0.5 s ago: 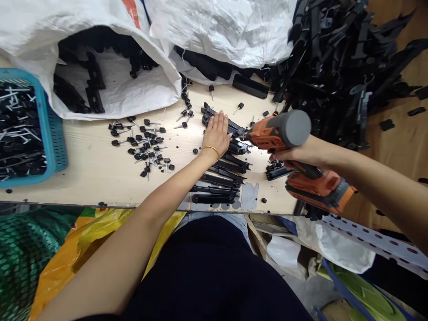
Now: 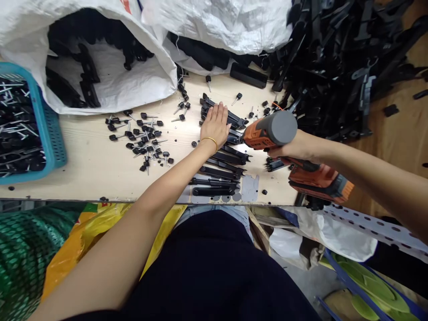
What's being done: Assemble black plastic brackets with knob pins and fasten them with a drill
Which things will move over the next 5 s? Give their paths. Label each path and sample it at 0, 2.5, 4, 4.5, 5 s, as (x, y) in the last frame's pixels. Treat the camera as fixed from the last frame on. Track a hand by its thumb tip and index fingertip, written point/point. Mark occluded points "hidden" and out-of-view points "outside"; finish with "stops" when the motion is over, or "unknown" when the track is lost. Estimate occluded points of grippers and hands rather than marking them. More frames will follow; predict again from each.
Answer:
orange cordless drill: (293, 152) hidden (350, 214) stops
bunch of assembled black brackets: (222, 152) (222, 152) (226, 156) (232, 157) (165, 234)
left hand: (233, 123)/(228, 103) (234, 194)/(236, 180) (213, 181)/(228, 189) (212, 157)/(212, 158) (156, 214)/(155, 198)

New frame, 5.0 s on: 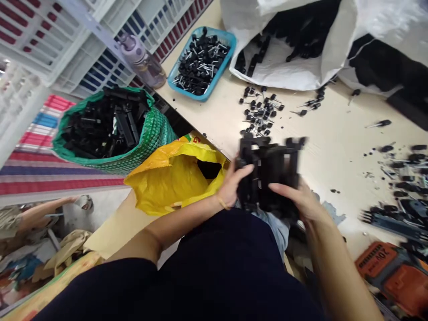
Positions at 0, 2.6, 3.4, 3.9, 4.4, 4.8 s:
short black ball-end arm: hidden hidden (289, 87) (302, 148) (295, 170) (293, 171)
black plastic channel piece: hidden hidden (406, 128) (332, 190) (325, 206) (319, 194)
left hand: (252, 165)/(253, 156) (309, 53)/(308, 33) (290, 79)/(299, 75) (299, 146)/(309, 134) (286, 171)/(295, 169) (290, 173)/(292, 181)
right hand: (269, 185)/(268, 169) (384, 84)/(400, 65) (389, 145)/(385, 129) (332, 208)/(342, 200) (344, 192)/(343, 183) (313, 197)/(322, 187)

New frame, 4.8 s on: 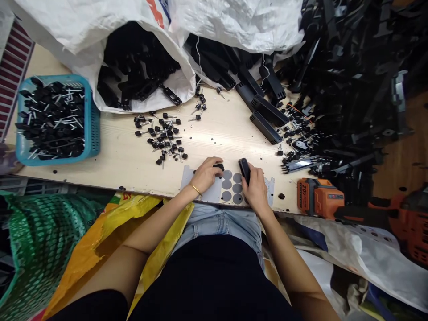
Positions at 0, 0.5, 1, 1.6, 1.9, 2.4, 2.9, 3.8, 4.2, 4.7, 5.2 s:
short black ball-end arm: (217, 167) (226, 172) (225, 171) (225, 173) (228, 171) (234, 165) (223, 166) (227, 192) (227, 192) (234, 232) (234, 245)
black plastic channel piece: (245, 171) (237, 174) (238, 175) (237, 174) (237, 176) (238, 177) (236, 179) (236, 178) (236, 178) (240, 190) (238, 200)
black forked bracket arm: hidden hidden hidden hidden hidden hidden (301, 146) (254, 190) (293, 195) (281, 181) (272, 177)
left hand: (216, 170)/(223, 175) (230, 173)/(228, 166) (229, 173)/(228, 166) (231, 172)/(232, 167) (233, 172)/(235, 167) (234, 169)/(238, 164) (221, 167)/(225, 159) (239, 179)/(240, 179) (260, 192)/(259, 201) (238, 196)/(239, 189) (238, 206)/(238, 198)
right hand: (243, 177)/(244, 164) (236, 181)/(236, 166) (235, 180)/(234, 163) (236, 181)/(234, 163) (236, 181)/(233, 163) (236, 182)/(235, 161) (307, 147)/(311, 142) (293, 211)/(275, 196) (276, 192)/(267, 194) (266, 186)/(265, 195) (260, 185)/(261, 199)

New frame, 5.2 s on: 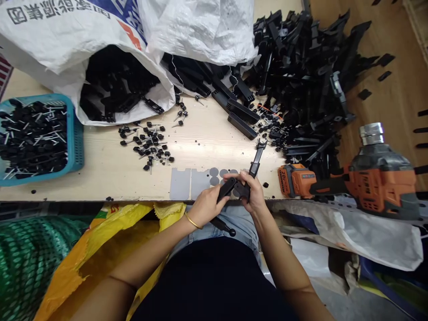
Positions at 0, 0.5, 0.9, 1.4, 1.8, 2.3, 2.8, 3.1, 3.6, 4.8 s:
short black ball-end arm: (223, 226) (233, 236) (235, 235) (227, 232) (196, 192) (196, 192) (200, 182) (199, 177) stops
black plastic channel piece: (225, 191) (231, 195) (230, 196) (228, 194) (214, 174) (217, 173) (224, 172) (215, 168) stops
black forked bracket arm: (254, 167) (255, 166) (251, 167) (253, 169) (240, 175) (243, 171) (251, 178) (250, 178) (244, 178) (244, 172)
black knob pin: hidden hidden hidden hidden hidden hidden (268, 134) (261, 131) (244, 165) (230, 169)
black knob pin: hidden hidden hidden hidden hidden hidden hidden (187, 132) (187, 140) (195, 162)
left hand: (226, 197)/(226, 190) (231, 204)/(228, 198) (228, 205)/(227, 199) (226, 203)/(225, 197) (209, 176)/(214, 169) (218, 178)/(220, 168) (227, 178)/(232, 167) (191, 137)/(194, 130) (190, 143)/(187, 138) (199, 166)/(201, 160)
right hand: (241, 171)/(244, 184) (238, 173)/(241, 185) (235, 173)/(236, 184) (237, 172)/(238, 183) (235, 182)/(238, 188) (221, 177)/(221, 169) (265, 137)/(264, 130) (261, 131)/(260, 131) (249, 166)/(245, 164) (231, 167)/(231, 168)

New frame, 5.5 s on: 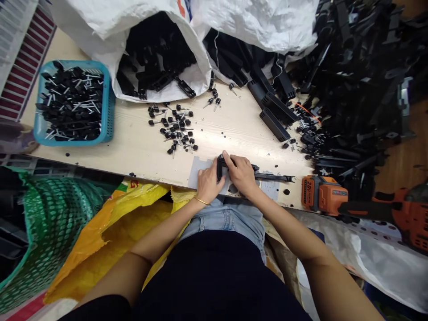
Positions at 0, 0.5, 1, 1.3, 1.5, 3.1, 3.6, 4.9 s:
short black ball-end arm: (219, 169) (222, 169) (223, 179) (223, 177) (222, 172) (249, 192) (224, 129) (223, 126)
black plastic channel piece: (239, 166) (240, 166) (244, 166) (244, 164) (244, 161) (247, 196) (239, 135) (233, 135)
black forked bracket arm: (271, 177) (271, 176) (265, 175) (269, 171) (270, 170) (267, 194) (250, 136) (244, 137)
short black ball-end arm: (186, 88) (186, 88) (186, 88) (186, 88) (186, 88) (186, 88) (186, 88) (233, 167)
black plastic channel piece: (275, 125) (275, 125) (275, 125) (275, 125) (275, 125) (275, 125) (285, 121) (245, 170)
left hand: (223, 176)/(215, 156) (225, 176)/(218, 155) (239, 171)/(247, 161) (241, 166)/(244, 159) (241, 164)/(243, 158) (263, 216)/(271, 176) (244, 136)/(249, 119) (237, 168)/(238, 161)
right hand: (231, 167)/(220, 153) (231, 169)/(220, 155) (259, 184)/(269, 168) (253, 175)/(251, 162) (253, 173)/(253, 158) (244, 183)/(232, 166) (294, 129)/(293, 124) (243, 176)/(242, 159)

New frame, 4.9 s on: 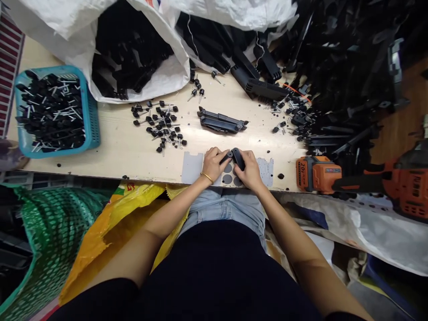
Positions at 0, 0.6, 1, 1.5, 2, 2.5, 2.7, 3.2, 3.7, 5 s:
short black ball-end arm: (226, 157) (227, 156) (229, 158) (225, 157) (220, 151) (226, 192) (229, 200) (236, 201) (236, 201) (235, 214)
black plastic channel piece: (238, 159) (238, 160) (238, 160) (239, 168) (236, 168) (234, 164) (233, 167) (231, 169) (234, 174) (232, 180)
black forked bracket arm: hidden hidden hidden hidden (342, 103) (286, 148) (268, 147) (267, 152) (268, 150) (259, 147)
left hand: (230, 157)/(230, 151) (230, 155)/(234, 149) (231, 153)/(234, 147) (227, 155)/(231, 150) (232, 167)/(237, 163) (232, 167)/(234, 161) (236, 174)/(234, 173) (236, 174)/(235, 174) (234, 177)/(236, 167) (234, 184)/(236, 178)
right hand: (236, 165)/(234, 148) (236, 166)/(233, 149) (237, 166)/(234, 147) (260, 144)/(257, 135) (321, 100)/(333, 93) (273, 162)/(285, 152) (264, 148)/(264, 153) (253, 155)/(251, 157) (253, 148)/(254, 154) (250, 149)/(248, 156)

